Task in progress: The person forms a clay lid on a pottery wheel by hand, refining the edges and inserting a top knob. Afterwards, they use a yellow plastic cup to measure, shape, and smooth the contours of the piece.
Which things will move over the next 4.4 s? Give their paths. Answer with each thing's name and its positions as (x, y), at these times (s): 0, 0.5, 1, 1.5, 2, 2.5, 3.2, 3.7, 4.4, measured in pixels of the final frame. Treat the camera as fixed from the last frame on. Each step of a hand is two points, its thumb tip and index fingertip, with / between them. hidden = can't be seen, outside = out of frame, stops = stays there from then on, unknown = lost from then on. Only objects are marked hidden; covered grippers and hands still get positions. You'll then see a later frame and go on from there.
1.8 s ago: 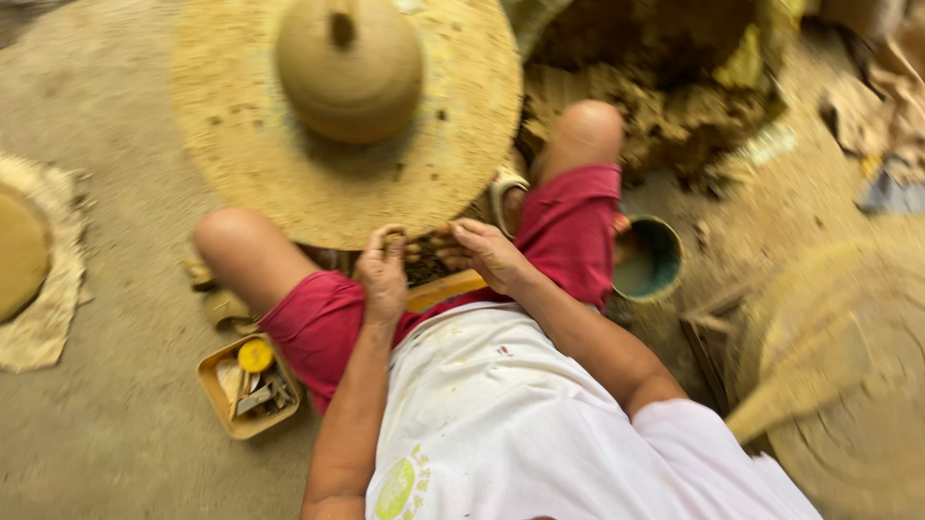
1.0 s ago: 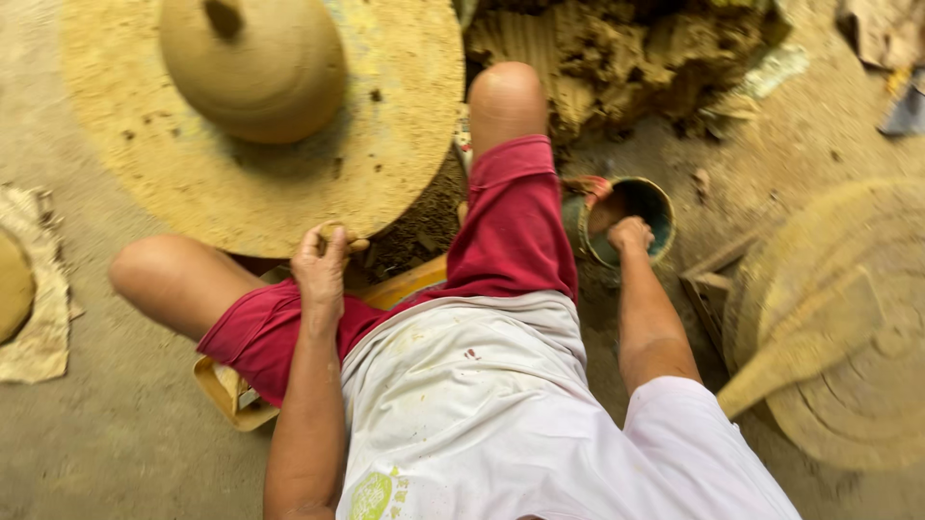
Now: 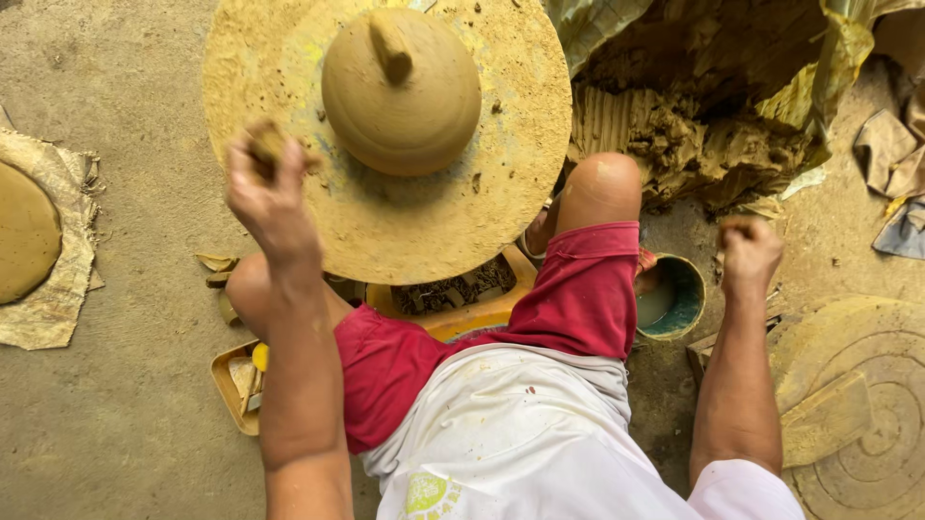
domed clay lid with knob: (402, 92) (404, 96) (396, 91) (406, 93) (406, 93) (421, 90) (411, 86) (407, 83) (402, 88)
small lump of clay: (269, 144) (227, 78) (209, 76) (209, 79) stops
left hand: (299, 147)/(284, 134) (254, 73)/(225, 58) (236, 70)/(208, 53) (232, 73)/(206, 58) (235, 75)/(208, 60) stops
right hand: (730, 237)/(718, 228) (431, 46)/(410, 61) (406, 51)/(401, 44) (373, 48)/(381, 55) (385, 71)/(397, 62) (354, 86)/(361, 79) (334, 129)/(368, 76) (330, 123)/(361, 102) (380, 93)/(369, 93)

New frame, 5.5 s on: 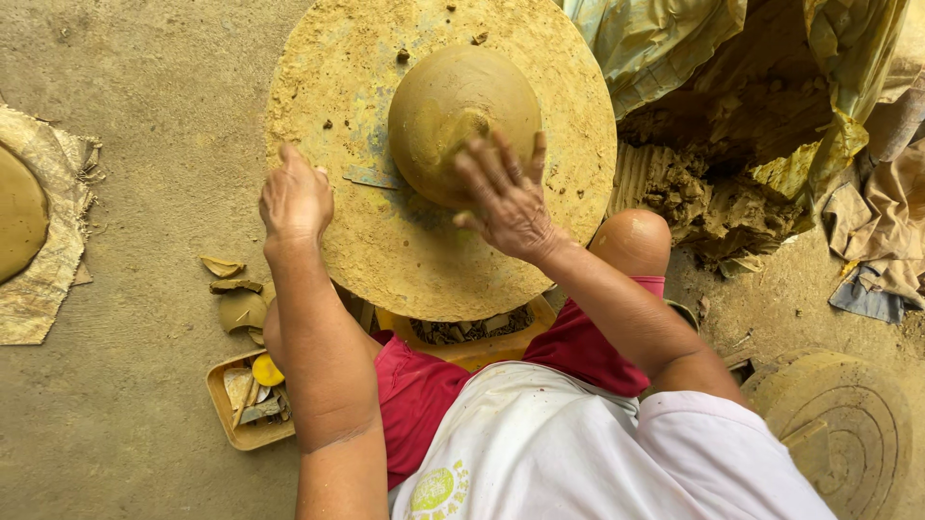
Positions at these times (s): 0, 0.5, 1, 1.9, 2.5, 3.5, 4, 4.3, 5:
small lump of clay: hidden (316, 183) (315, 149) (328, 143) (332, 143) (340, 175) (335, 169) (328, 168) hidden
left hand: (313, 172)/(299, 165) (326, 196)/(313, 195) (337, 163)/(313, 155) (350, 157)/(326, 142) (353, 157)/(327, 140) (362, 192)/(335, 179) (356, 183)/(329, 172) (349, 179)/(319, 168) (341, 177)/(311, 170)
right hand: (455, 219)/(460, 157) (467, 175)/(492, 116) (490, 171)/(483, 123) (463, 134)/(494, 114) (472, 132)/(498, 119) (490, 148)/(513, 124) (545, 153)/(550, 143) (506, 171)/(540, 127) (501, 164)/(506, 113)

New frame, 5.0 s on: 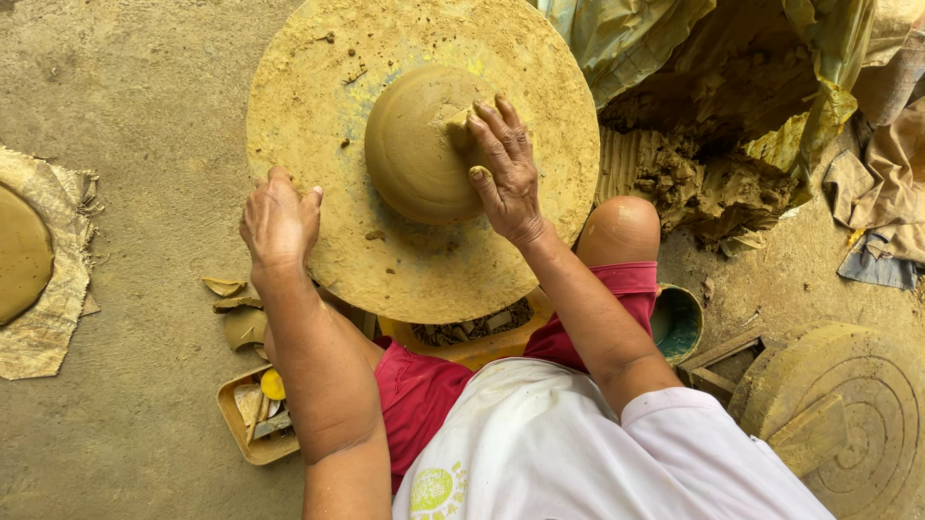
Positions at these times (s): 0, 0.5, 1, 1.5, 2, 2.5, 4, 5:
left hand: (320, 196)/(290, 192) (324, 207)/(296, 202) (327, 203)/(301, 197) (328, 208)/(306, 212) (346, 224)/(319, 227) (353, 218)/(323, 221) (347, 218)/(316, 212) (342, 224)/(310, 225)
right hand: (472, 170)/(473, 118) (450, 188)/(448, 133) (446, 192)/(441, 140) (464, 180)/(451, 147) (447, 172)/(488, 118) (433, 170)/(475, 119) (417, 167)/(465, 110) (447, 134)/(453, 100)

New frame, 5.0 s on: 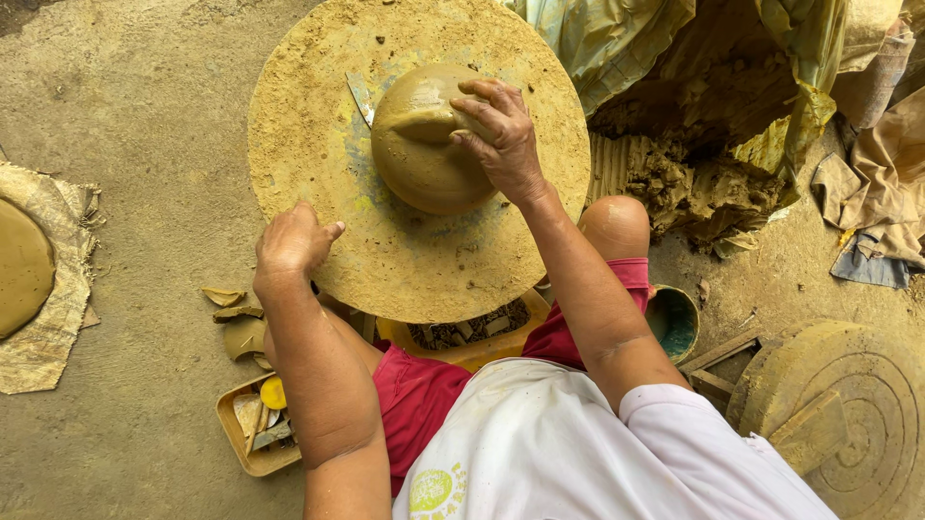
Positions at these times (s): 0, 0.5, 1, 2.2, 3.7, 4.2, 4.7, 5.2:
right hand: (447, 138)/(452, 105) (439, 133)/(439, 108) (446, 173)/(437, 124) (454, 165)/(466, 107) (432, 184)/(453, 146) (461, 186)/(469, 138) (467, 120)/(479, 77) (459, 187)/(466, 148)

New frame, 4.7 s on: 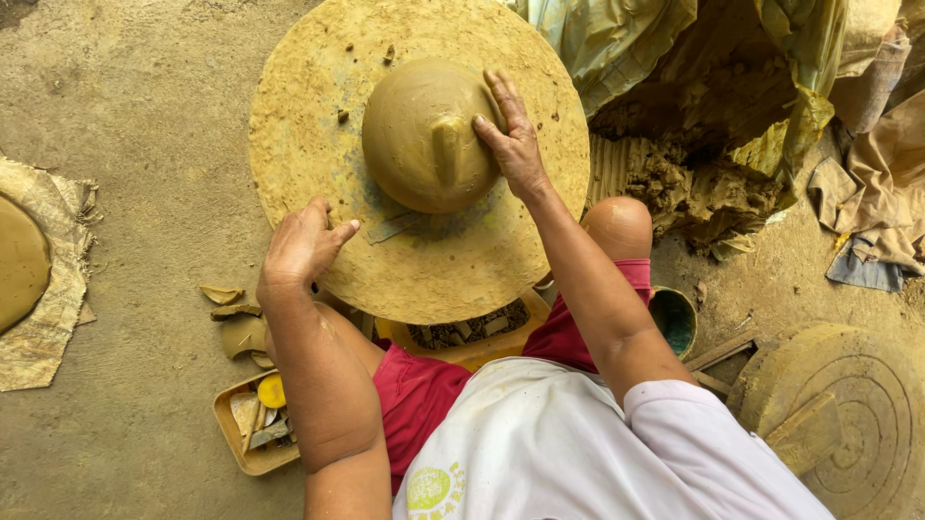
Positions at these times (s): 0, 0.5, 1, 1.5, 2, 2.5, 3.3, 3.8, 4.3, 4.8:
domed clay lid with knob: (434, 136) (435, 138) (431, 143) (432, 147) (432, 148) (437, 148) (443, 152) (447, 145) (443, 139) (439, 137)
small lump of clay: hidden hidden (330, 206) (328, 201) (322, 192) (323, 195) (299, 189) (315, 206) (321, 213) hidden
left hand: (356, 226)/(326, 228) (355, 222)/(325, 219) (355, 215)/(325, 207) (354, 211)/(322, 196) (339, 203)/(327, 180) (343, 202)/(328, 181) (314, 205)/(304, 191) (331, 221)/(314, 209) (338, 227)/(321, 216) (339, 231)/(318, 221)
right hand: (472, 120)/(484, 77) (464, 186)/(471, 147) (461, 154)/(469, 146) (442, 191)/(484, 141) (484, 173)/(510, 134) (462, 139)/(503, 88) (479, 166)/(470, 118) (491, 152)/(470, 121) (509, 107)/(470, 75) (471, 122)/(443, 79)

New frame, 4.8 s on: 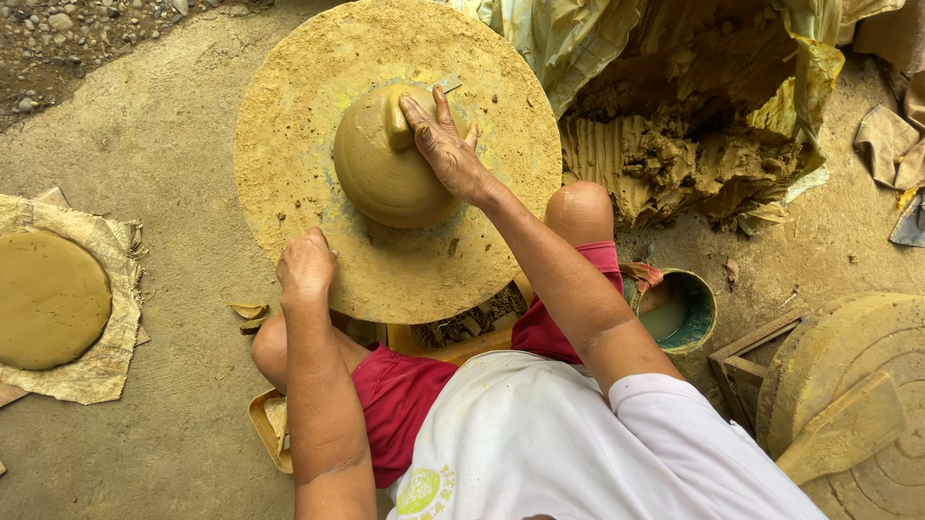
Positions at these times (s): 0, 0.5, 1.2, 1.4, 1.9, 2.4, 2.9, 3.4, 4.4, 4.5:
round clay-covered pottery wheel: (397, 159) (397, 157) (392, 200) stops
domed clay lid with knob: (402, 156) (403, 155) (401, 212) stops
small lump of clay: hidden hidden (407, 300) (453, 338) (471, 349) (469, 339) (460, 350) (438, 341) (363, 457) outside
left hand: (336, 253)/(318, 246) (335, 254)/(313, 247) (406, 306)/(408, 300) (465, 344)/(446, 318) (488, 383)/(465, 344) (478, 370)/(469, 341) (472, 362)/(458, 344) (448, 356)/(430, 325) (382, 461)/(376, 449) (312, 513)/(303, 505)
right hand: (423, 138)/(405, 101) (427, 128)/(407, 99) (468, 286)/(449, 284) (469, 325)/(447, 333) (470, 344)/(458, 332) (474, 335)/(456, 315) (473, 341)/(449, 309) (470, 323)/(448, 315) (472, 352)/(449, 338) (466, 376)/(441, 360)

